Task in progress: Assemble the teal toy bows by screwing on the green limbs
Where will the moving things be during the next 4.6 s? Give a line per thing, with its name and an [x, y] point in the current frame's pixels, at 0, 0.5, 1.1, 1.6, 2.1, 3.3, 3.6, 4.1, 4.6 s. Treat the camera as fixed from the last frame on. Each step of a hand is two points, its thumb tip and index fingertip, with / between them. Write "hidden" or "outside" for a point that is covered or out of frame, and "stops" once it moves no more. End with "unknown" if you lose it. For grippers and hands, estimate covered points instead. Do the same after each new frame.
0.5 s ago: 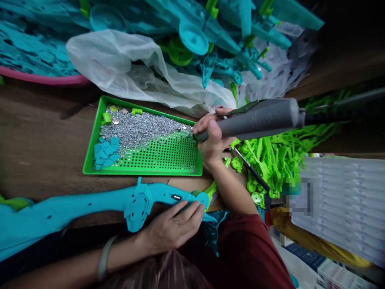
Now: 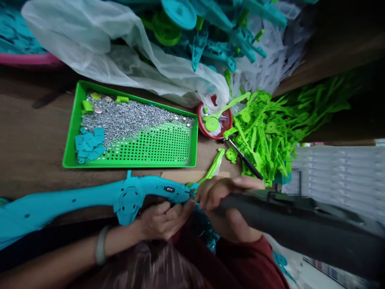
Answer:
teal toy bow with green limbs: [128, 199] [130, 196] [127, 197] [127, 197] [127, 197] [127, 197] [121, 201] [115, 200] [117, 193]
gray electric screwdriver: [295, 223] [255, 259] [249, 108] [249, 102] [241, 99] [231, 98] [230, 92] stops
small teal cover plate: hidden hidden hidden [98, 147] [153, 169] [169, 185] [171, 188] stops
left hand: [186, 217]/[192, 210] [184, 222]/[188, 219] [97, 124]/[91, 137] [89, 147]/[94, 141] [143, 172]/[144, 177] [167, 191]/[171, 191] [174, 195]/[174, 195] [160, 194]/[175, 191] [163, 201]/[170, 192]
right hand: [233, 214]/[228, 180] [176, 242]/[183, 218] [209, 102]/[216, 90] [208, 103]/[215, 95] [206, 102]/[206, 94] [199, 104]/[196, 101] [198, 103]/[201, 97] [198, 102]/[200, 97] [196, 102]/[201, 93]

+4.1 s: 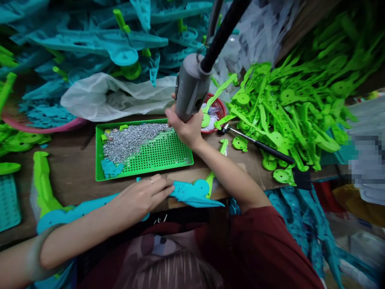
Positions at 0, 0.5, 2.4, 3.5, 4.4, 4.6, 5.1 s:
teal toy bow with green limbs: [140, 205] [140, 199] [144, 195] [140, 202] [137, 202] [135, 201] [129, 202]
gray electric screwdriver: [191, 90] [195, 87] [205, 89] [223, 98] [242, 184] [220, 202] [193, 213]
small teal cover plate: [174, 188] [172, 188] [171, 187] [173, 190] [163, 190] [161, 190] [155, 191]
left hand: [161, 193]/[176, 190] [163, 199]/[172, 191] [169, 207]/[176, 193] [176, 155]/[175, 144] [175, 213]/[180, 197] [176, 214]/[181, 198] [174, 216]/[180, 204]
right hand: [165, 110]/[171, 104] [164, 110]/[172, 101] [166, 110]/[169, 100] [179, 105]/[185, 107] [167, 187]/[170, 158] [161, 208]/[160, 179] [144, 209]/[143, 186]

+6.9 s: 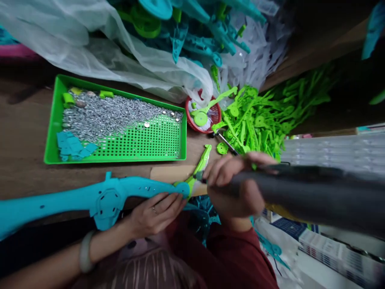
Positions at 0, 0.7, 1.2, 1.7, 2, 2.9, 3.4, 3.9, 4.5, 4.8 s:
teal toy bow with green limbs: [108, 201] [110, 210] [114, 247] [106, 232] [100, 241] [98, 209] [98, 209] [107, 197] [105, 192] [104, 191]
gray electric screwdriver: [307, 195] [245, 143] [224, 125] [213, 67] [213, 67] [250, 124] [233, 101] [205, 95] [333, 245] [267, 255]
small teal cover plate: [147, 189] [150, 194] [154, 222] [145, 214] [141, 223] [141, 197] [141, 197] [144, 188] [142, 180] [139, 178]
left hand: [174, 212]/[185, 205] [173, 213]/[185, 207] [175, 230]/[181, 224] [182, 226]/[176, 216] [179, 237]/[172, 229] [197, 246]/[193, 243] [155, 168]/[151, 144] [172, 226]/[177, 219] [172, 212]/[178, 207] [172, 211]/[180, 208]

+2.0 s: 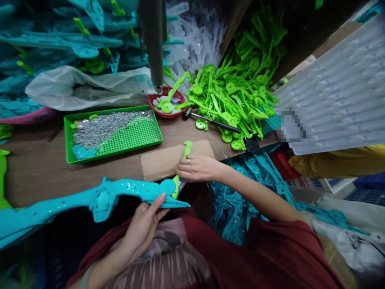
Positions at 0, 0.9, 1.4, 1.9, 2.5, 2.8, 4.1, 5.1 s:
teal toy bow with green limbs: [103, 199] [104, 186] [104, 186] [117, 187] [112, 181] [111, 181] [152, 178] [143, 181]
gray electric screwdriver: [153, 40] [178, 86] [166, 80] [154, 89] [228, 124] [220, 169] [175, 86] [173, 134]
small teal cover plate: [132, 187] [133, 174] [133, 174] [143, 175] [137, 168] [135, 168] [163, 166] hidden
left hand: [165, 193]/[165, 194] [170, 188]/[178, 195] [131, 147]/[128, 136] [163, 190]/[169, 187] [159, 180]/[165, 176] [161, 180]/[167, 176] [32, 229]/[52, 221] [65, 223]/[74, 223]
right hand: [182, 180]/[179, 174] [154, 99]/[150, 87] [126, 85]/[135, 78] [116, 93]/[128, 89] [155, 125]/[162, 111] [173, 168]/[177, 151] [112, 95]/[121, 89] unknown

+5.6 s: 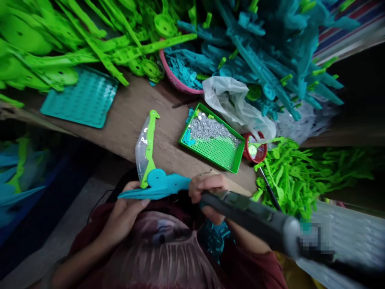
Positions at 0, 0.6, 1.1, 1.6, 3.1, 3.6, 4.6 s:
teal toy bow with green limbs: [199, 188] [197, 192] [194, 187] [197, 187] [203, 198] [223, 198] [221, 196]
gray electric screwdriver: [250, 218] [308, 148] stops
left hand: [147, 196]/[143, 186] [141, 199]/[141, 196] [147, 199]/[152, 195] [149, 199]/[147, 195] [156, 192]/[163, 186] [156, 182]/[158, 182] [158, 180]/[158, 180]
right hand: [204, 214]/[203, 188] [158, 207]/[161, 176] [161, 202]/[163, 170] [157, 204]/[163, 167] [151, 187]/[164, 180] [263, 176]/[281, 166] [196, 134]/[195, 131]

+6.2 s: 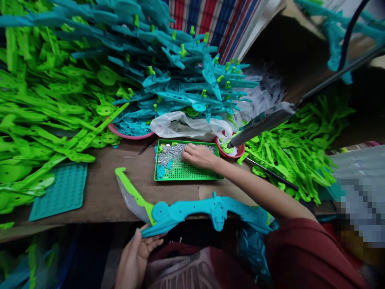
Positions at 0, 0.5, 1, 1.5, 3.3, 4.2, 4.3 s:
gray electric screwdriver: [263, 123] [259, 122] [217, 138] [222, 147] [206, 223] [207, 146] [205, 145]
right hand: [184, 163]/[186, 161] [243, 135]/[242, 126] [194, 148]/[200, 139] [193, 151]/[200, 142] [174, 242]/[179, 218] [187, 151]/[192, 144] [186, 151]/[191, 144]

